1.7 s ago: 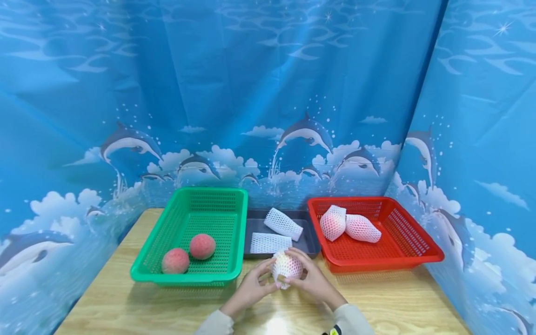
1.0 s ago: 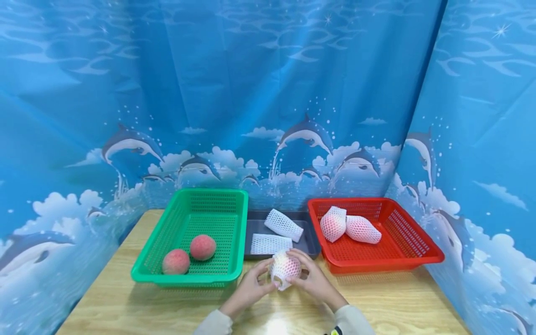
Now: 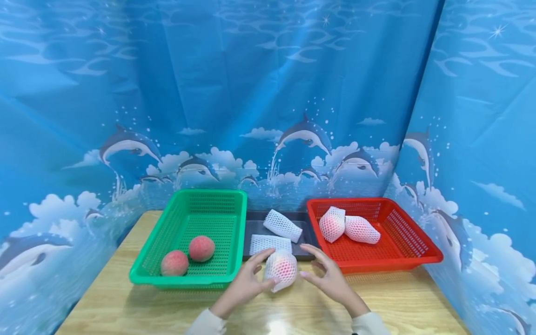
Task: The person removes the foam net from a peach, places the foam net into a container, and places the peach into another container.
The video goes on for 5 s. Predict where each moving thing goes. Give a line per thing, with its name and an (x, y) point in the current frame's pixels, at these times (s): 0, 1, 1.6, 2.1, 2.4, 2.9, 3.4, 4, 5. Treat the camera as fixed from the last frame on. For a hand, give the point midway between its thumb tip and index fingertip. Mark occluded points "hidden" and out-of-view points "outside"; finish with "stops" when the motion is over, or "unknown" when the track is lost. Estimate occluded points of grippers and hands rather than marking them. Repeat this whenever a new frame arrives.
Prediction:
left hand: (276, 264) (249, 258) (249, 259) (254, 253) (259, 254) (272, 262) (277, 267) (276, 266) (279, 270)
right hand: (300, 260) (326, 257) (325, 258) (319, 257) (311, 258) (300, 261) (294, 267) (286, 269) (287, 270)

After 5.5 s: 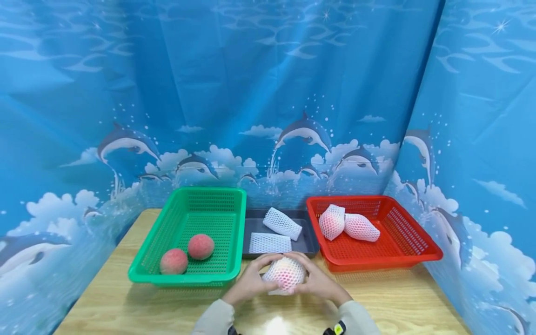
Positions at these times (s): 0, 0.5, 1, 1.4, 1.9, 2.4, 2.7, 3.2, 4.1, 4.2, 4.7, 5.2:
yellow-pink peach: (286, 274) (289, 270) (292, 265) (294, 260) (297, 257) (297, 257) (295, 258) (292, 259) (286, 259) (285, 259) (280, 259) (278, 261)
white foam net: (285, 275) (287, 271) (289, 266) (292, 261) (295, 257) (295, 257) (294, 258) (292, 259) (289, 259) stops
left hand: (282, 271) (284, 266) (285, 262) (281, 257) (271, 258) (272, 260) (272, 257) (276, 259) (277, 260) stops
right hand: (287, 272) (289, 268) (291, 264) (295, 259) (299, 256) (299, 255) (298, 257) (298, 256) (296, 258) (296, 258) (293, 257) (295, 252)

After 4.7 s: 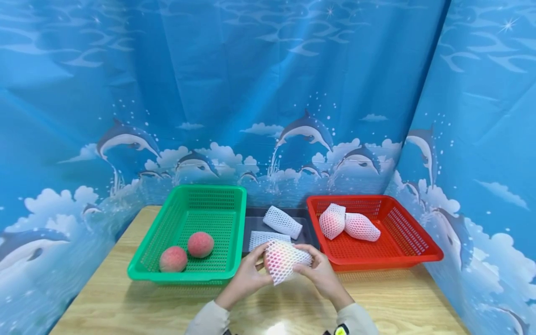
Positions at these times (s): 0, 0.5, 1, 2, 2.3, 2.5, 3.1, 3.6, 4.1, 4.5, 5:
yellow-pink peach: (281, 259) (278, 261) (277, 262) (271, 258) (266, 257) (261, 255) (242, 250) (226, 248) (213, 247) (208, 250) (219, 254)
white foam net: (286, 260) (286, 260) (287, 263) (287, 261) (289, 259) (292, 257) (295, 242) (289, 227) (280, 223) (274, 225) (270, 232)
left hand: (274, 259) (274, 262) (276, 264) (267, 259) (265, 257) (260, 254) (240, 249) (223, 247) (211, 246) (208, 248) (210, 254)
right hand: (293, 257) (296, 252) (296, 260) (299, 257) (301, 255) (304, 252) (308, 237) (300, 225) (292, 224) (286, 222) (281, 229)

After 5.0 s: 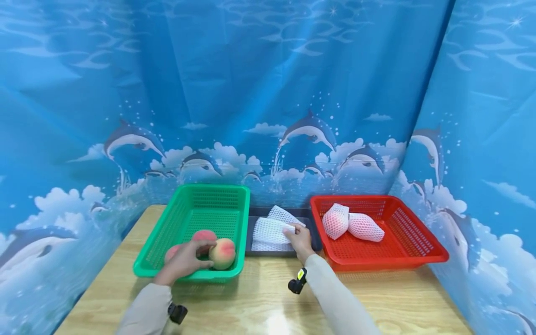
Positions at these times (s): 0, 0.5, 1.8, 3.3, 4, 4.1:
left hand: (214, 253) (214, 254) (214, 252) (221, 239) (240, 238) (244, 240)
right hand: (284, 228) (284, 230) (284, 225) (329, 212) (353, 215) (356, 216)

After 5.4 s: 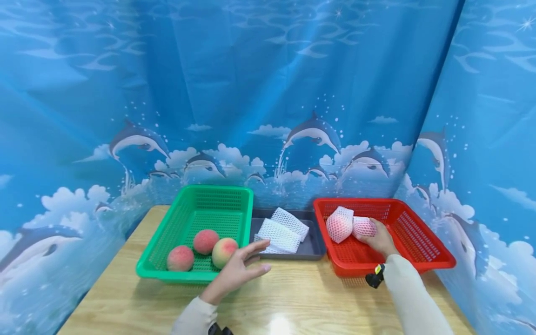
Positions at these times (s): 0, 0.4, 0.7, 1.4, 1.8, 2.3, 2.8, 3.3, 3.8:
peach wrapped in white foam net: (365, 228) (366, 234) (364, 235) (366, 238) (371, 235) (367, 224) (351, 225) (332, 229) (312, 243)
right hand: (365, 228) (368, 233) (367, 233) (368, 237) (372, 232) (368, 220) (353, 219) (333, 225) (312, 239)

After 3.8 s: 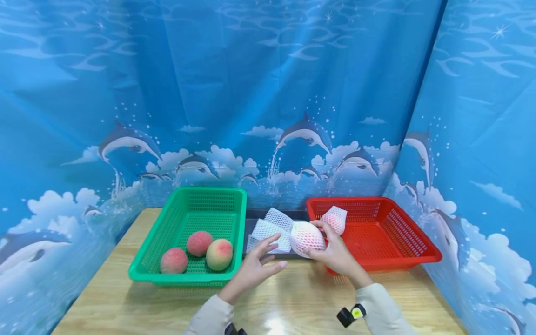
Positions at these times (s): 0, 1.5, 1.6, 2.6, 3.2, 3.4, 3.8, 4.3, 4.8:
peach wrapped in white foam net: (307, 239) (280, 271) stops
left hand: (282, 248) (272, 266) (272, 266) (271, 265) (271, 265) (270, 264) (270, 263) (277, 254) (262, 246)
right hand: (306, 237) (279, 269) (280, 270) (284, 268) (283, 268) (284, 267) (288, 263) (297, 254) (309, 250)

